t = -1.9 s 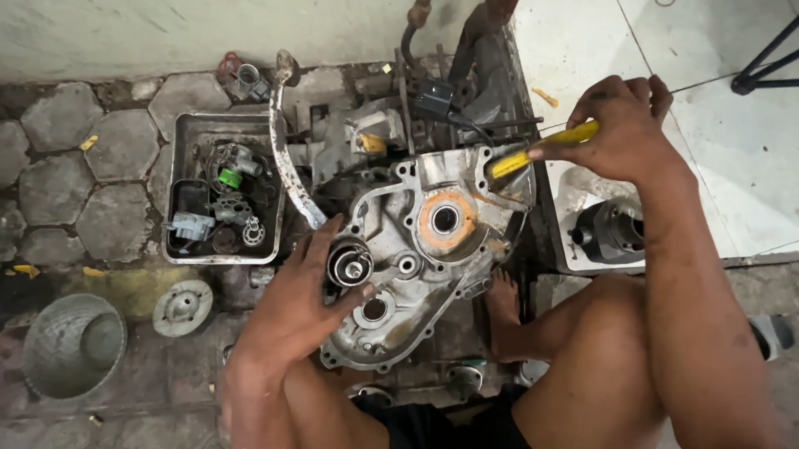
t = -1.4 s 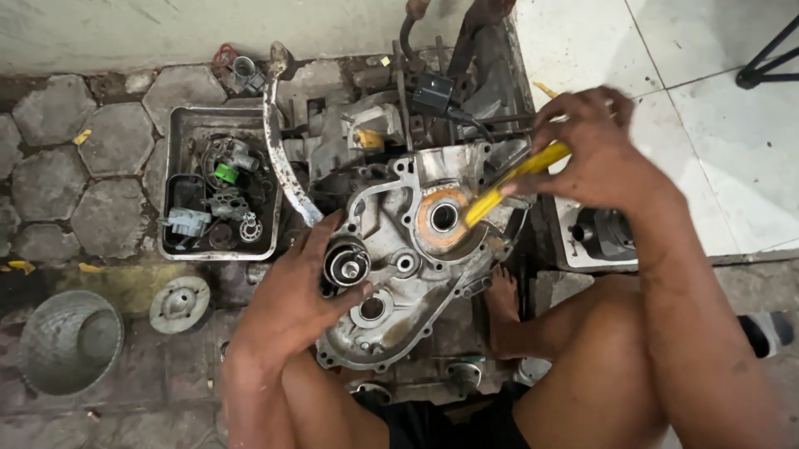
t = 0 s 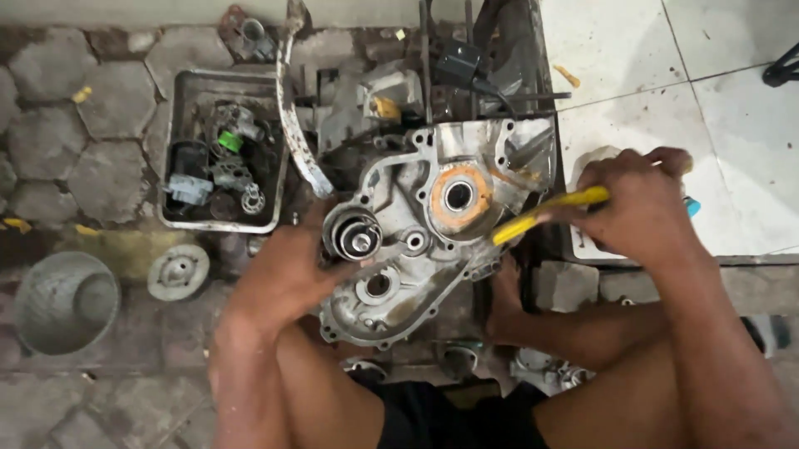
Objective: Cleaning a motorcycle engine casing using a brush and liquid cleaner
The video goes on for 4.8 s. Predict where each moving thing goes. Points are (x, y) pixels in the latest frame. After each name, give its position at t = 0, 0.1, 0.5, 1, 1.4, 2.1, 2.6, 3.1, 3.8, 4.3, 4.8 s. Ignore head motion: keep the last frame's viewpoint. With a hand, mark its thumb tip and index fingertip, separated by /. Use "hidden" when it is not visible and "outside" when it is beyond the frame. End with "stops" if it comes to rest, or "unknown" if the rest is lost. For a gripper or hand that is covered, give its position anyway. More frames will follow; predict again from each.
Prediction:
yellow-handled cleaning brush: (569, 203) (560, 213) (552, 214) (527, 223) (556, 194) (510, 129) (495, 123) (503, 100) (500, 103) (466, 132) (505, 104)
right hand: (543, 220)/(585, 200) (534, 233)/(566, 214) (525, 238)/(553, 214) (498, 251)/(528, 214) (525, 225)/(566, 186) (481, 155)/(509, 104) (471, 165)/(486, 107) (483, 151)/(501, 91) (482, 154)/(497, 94) (455, 189)/(458, 127) (481, 150)/(503, 85)

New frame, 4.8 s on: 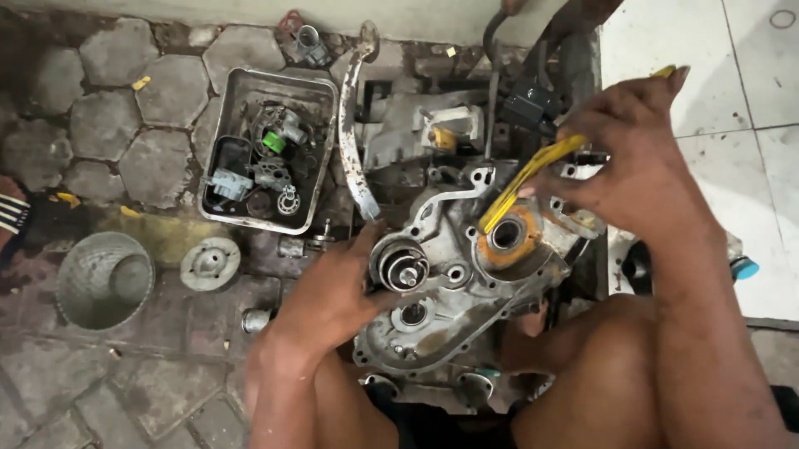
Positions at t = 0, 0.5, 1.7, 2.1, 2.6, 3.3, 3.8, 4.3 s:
yellow-handled cleaning brush: (564, 148) (520, 192) (515, 173) (500, 156) (595, 151) (645, 173) (578, 98) (593, 121)
right hand: (534, 193)/(564, 128) (492, 244)/(511, 189) (478, 229)/(503, 175) (470, 207)/(490, 151) (560, 185)/(604, 141) (613, 191)/(658, 176) (546, 104)/(589, 94) (557, 131)/(604, 117)

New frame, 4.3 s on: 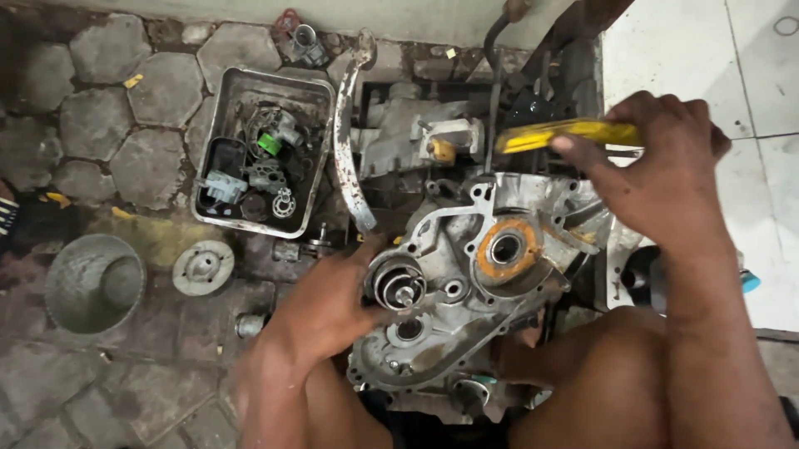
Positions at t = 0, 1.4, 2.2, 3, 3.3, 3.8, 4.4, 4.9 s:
yellow-handled cleaning brush: (597, 132) (549, 173) (647, 171) (641, 166) (628, 166) (652, 169) (651, 201) (672, 232)
metal engine casing with kick-start lever: (467, 277) (459, 286) (463, 286) (469, 274) (470, 273) (475, 280) (479, 317) (477, 342)
left hand: (410, 323)/(384, 238) (412, 322)/(380, 234) (401, 316)/(384, 253) (405, 309)/(383, 270) (418, 309)/(388, 265) (421, 314)/(392, 285) (428, 365)/(391, 341) (408, 378)/(365, 326)
right hand: (560, 143)/(607, 127) (506, 185)/(559, 158) (648, 159)/(642, 190) (621, 168)/(606, 180) (617, 163)/(593, 180) (635, 166)/(615, 187) (642, 203)/(630, 215) (658, 232)/(659, 249)

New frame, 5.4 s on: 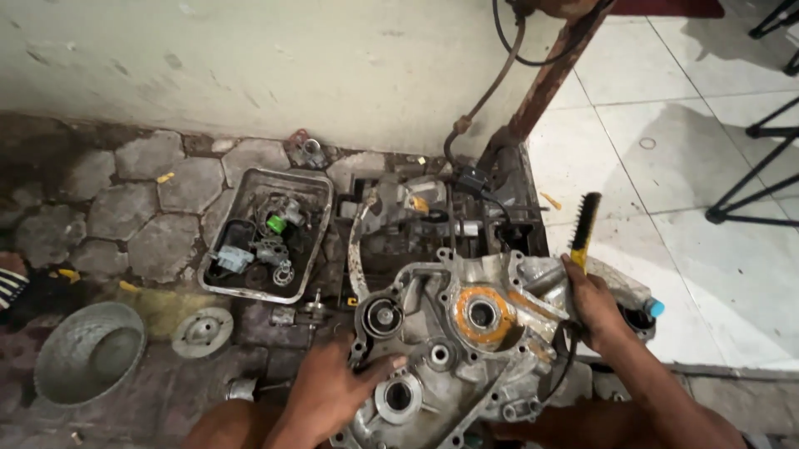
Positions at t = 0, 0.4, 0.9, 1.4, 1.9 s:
yellow-handled cleaning brush: (578, 258) (572, 267) (616, 277) (657, 248) (633, 252)
metal engine casing with kick-start lever: (452, 344) (457, 354) (462, 376) (501, 366) (508, 363)
left hand: (401, 362)/(372, 358) (411, 379)/(369, 344) (389, 411)/(374, 370) (409, 396)/(386, 369) (422, 389)/(411, 375)
right hand: (566, 255)/(569, 274) (561, 268)/(574, 285) (598, 278)/(583, 305) (609, 331)/(640, 259) (604, 273)/(594, 254)

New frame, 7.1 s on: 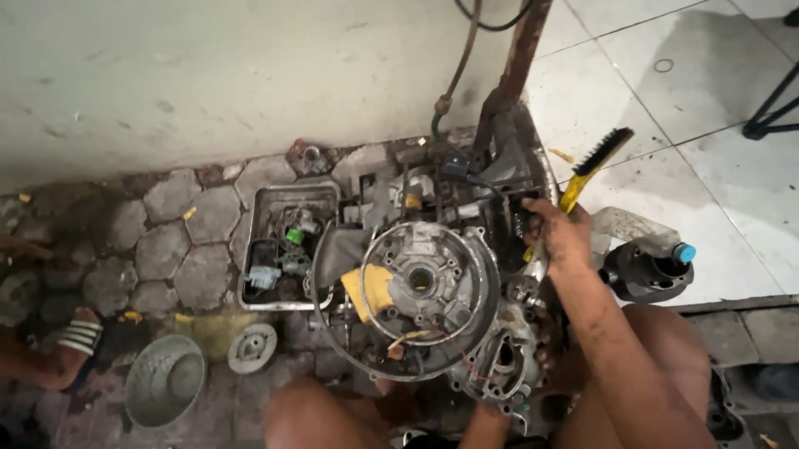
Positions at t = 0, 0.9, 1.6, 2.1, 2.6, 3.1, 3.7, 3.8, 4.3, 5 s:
yellow-handled cleaning brush: (572, 193) (578, 185) (554, 189) (520, 229) (521, 252) (520, 247) (497, 238) (485, 242) (477, 204) (448, 257)
right hand: (526, 203)/(540, 207) (529, 203)/(541, 204) (531, 204)/(546, 205) (535, 235)/(539, 229) (524, 257)/(532, 250) (525, 250)/(531, 244) (502, 242)/(506, 231) (485, 243)/(494, 227) (476, 227)/(469, 210) (459, 251)/(459, 233)

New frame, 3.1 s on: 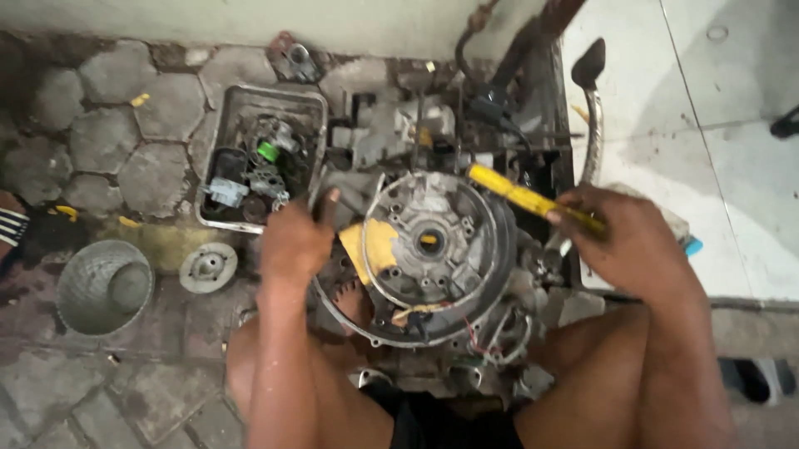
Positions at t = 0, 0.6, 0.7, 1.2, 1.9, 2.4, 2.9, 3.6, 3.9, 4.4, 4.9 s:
yellow-handled cleaning brush: (547, 208) (524, 194) (510, 195) (510, 148) (459, 205) (467, 177) (447, 175) (603, 145) (668, 136) (623, 177) (656, 219)
metal engine casing with kick-start lever: (427, 259) (434, 255) (433, 256) (431, 252) (430, 255) (427, 256) (427, 252) (429, 258) (427, 260) (432, 259) (419, 288)
left hand: (339, 190)/(323, 202) (335, 190)/(313, 206) (337, 188)/(316, 208) (342, 188)/(316, 180) (342, 188)/(308, 167) (345, 189)/(316, 173) (346, 189)/(319, 180) (349, 178)/(316, 189) (342, 176)/(316, 177) (337, 174)/(334, 193) (320, 190)/(314, 226)
right hand: (555, 214)/(558, 206) (531, 199)/(537, 187) (511, 197)/(524, 179) (501, 175)/(497, 153) (474, 200)/(479, 179) (445, 199)/(465, 171) (420, 203)/(448, 164) (583, 130)/(607, 145) (638, 129)/(623, 154) (573, 160)/(565, 191) (602, 186)/(590, 230)

